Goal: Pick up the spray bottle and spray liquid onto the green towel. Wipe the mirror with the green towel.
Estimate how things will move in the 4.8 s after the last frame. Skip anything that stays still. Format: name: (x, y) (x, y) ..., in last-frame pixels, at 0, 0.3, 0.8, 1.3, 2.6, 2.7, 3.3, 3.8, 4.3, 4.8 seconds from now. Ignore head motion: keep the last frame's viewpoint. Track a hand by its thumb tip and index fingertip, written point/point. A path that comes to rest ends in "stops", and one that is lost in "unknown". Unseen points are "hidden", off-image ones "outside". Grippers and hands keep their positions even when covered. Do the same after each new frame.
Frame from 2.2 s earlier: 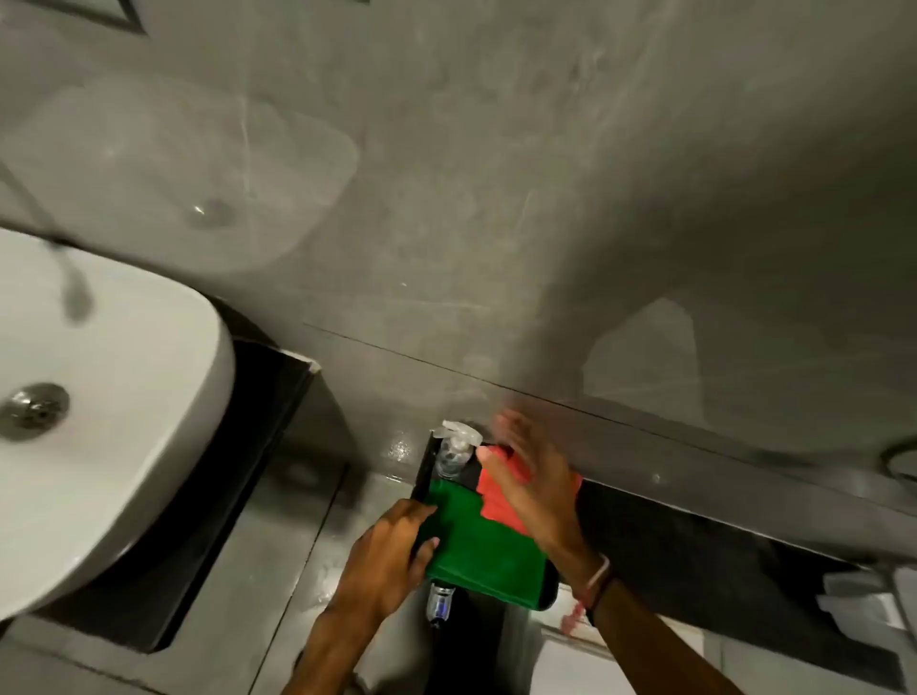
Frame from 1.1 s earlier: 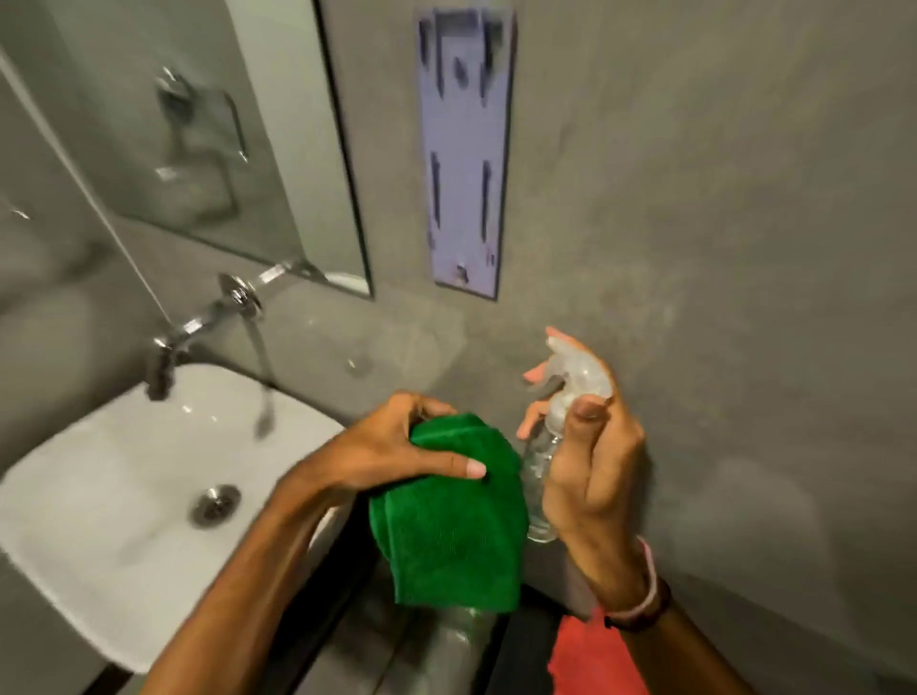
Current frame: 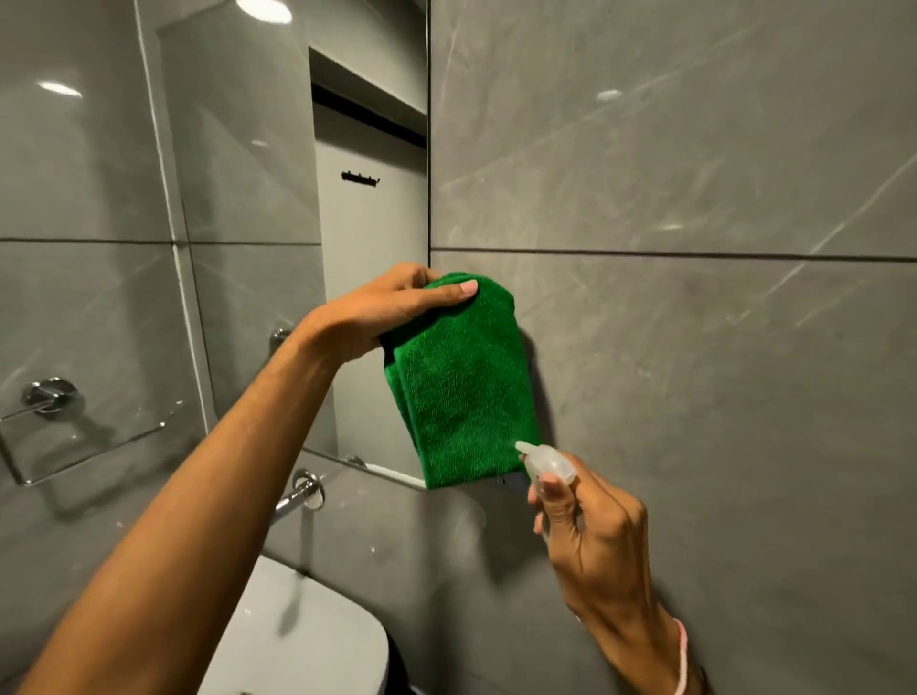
clear spray bottle: (553, 494) (597, 603) outside outside hidden hidden hidden hidden hidden hidden
green towel: (461, 384) (484, 435) (469, 691) outside (400, 3) (402, 20) (196, 161) (276, 343) (392, 99) (373, 415)
left hand: (479, 288)/(464, 315) (504, 344)/(479, 374) (490, 600)/(486, 624) (466, 639)/(460, 658) outside (432, 17)/outside (193, 144)/(169, 121) (272, 320)/(266, 327) (402, 109)/(398, 49) (387, 401)/(345, 400)
right hand: (549, 459)/(518, 441) (591, 557)/(565, 552) outside outside (461, 104)/(475, 20) (448, 106)/(466, 19) unknown

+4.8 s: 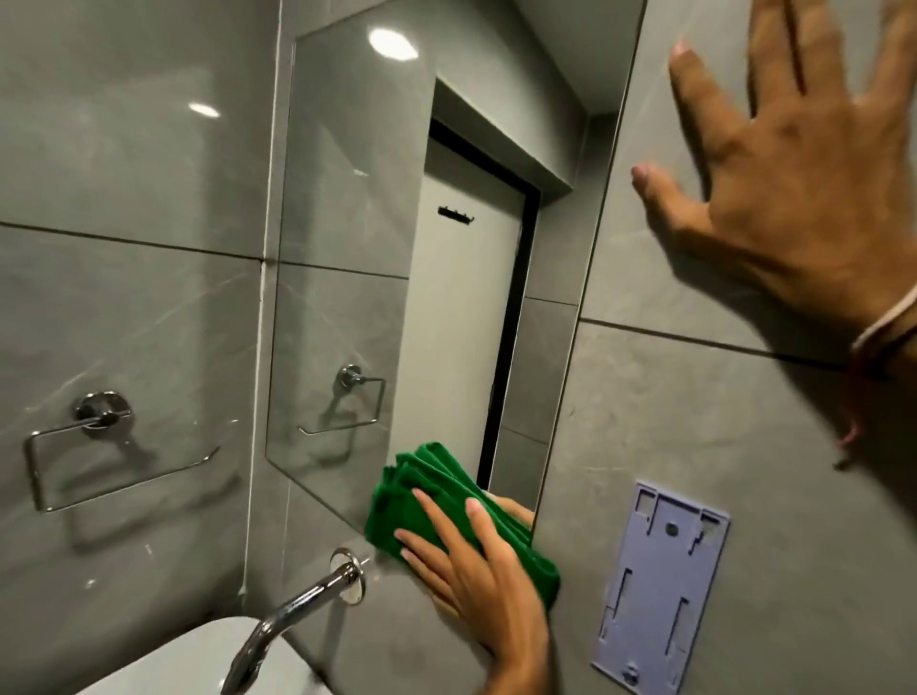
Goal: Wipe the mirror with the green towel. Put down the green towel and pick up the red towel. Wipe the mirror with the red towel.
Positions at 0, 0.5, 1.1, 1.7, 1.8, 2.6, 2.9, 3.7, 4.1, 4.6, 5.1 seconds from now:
green towel: (451, 523) outside outside outside outside outside stops
red towel: outside outside outside outside outside outside outside (620, 638) (503, 88) (493, 0) (317, 175)
left hand: (472, 506)/(418, 490) outside outside outside outside outside outside (525, 572)/(633, 538) (490, 37)/outside outside (322, 148)/(298, 132)
right hand: (643, 161)/(703, 24) outside unknown

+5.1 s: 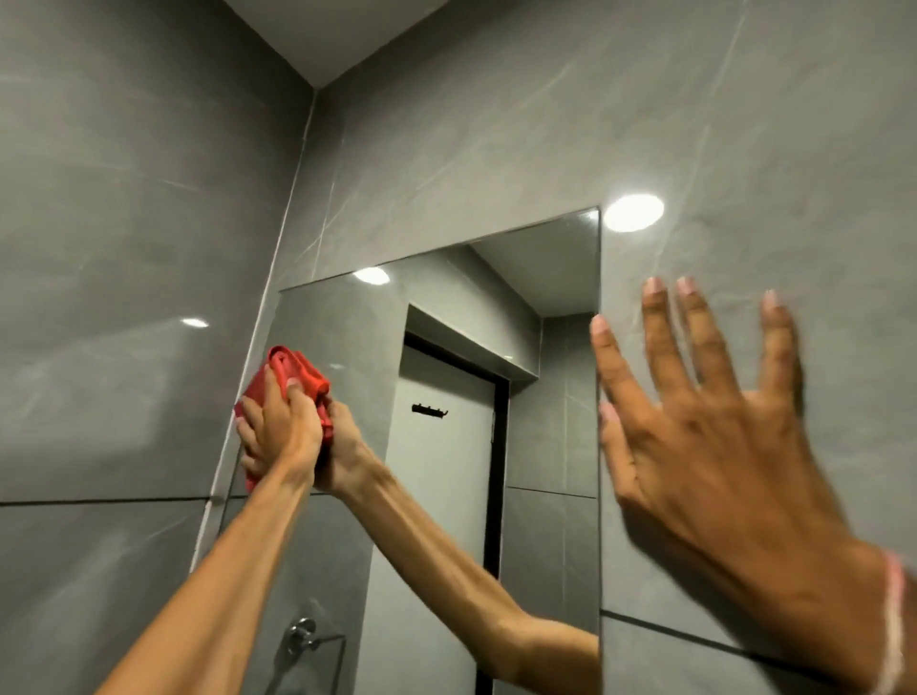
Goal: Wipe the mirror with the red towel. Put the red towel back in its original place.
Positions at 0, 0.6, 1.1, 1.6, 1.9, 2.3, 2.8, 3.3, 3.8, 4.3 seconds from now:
red towel: (284, 406) (485, 336) outside (502, 495) (582, 431) outside (678, 219) hidden hidden hidden
left hand: (292, 384)/(269, 368) (488, 354)/(492, 300) outside (535, 475)/(472, 433) (595, 466)/(572, 392) outside (688, 267)/(606, 177) outside unknown
right hand: (372, 388)/(346, 385) (597, 495)/(626, 354) (555, 344)/(565, 247) (691, 466)/(691, 339) (702, 487)/(727, 341) (679, 489)/(710, 343) (898, 357)/(848, 240) unknown

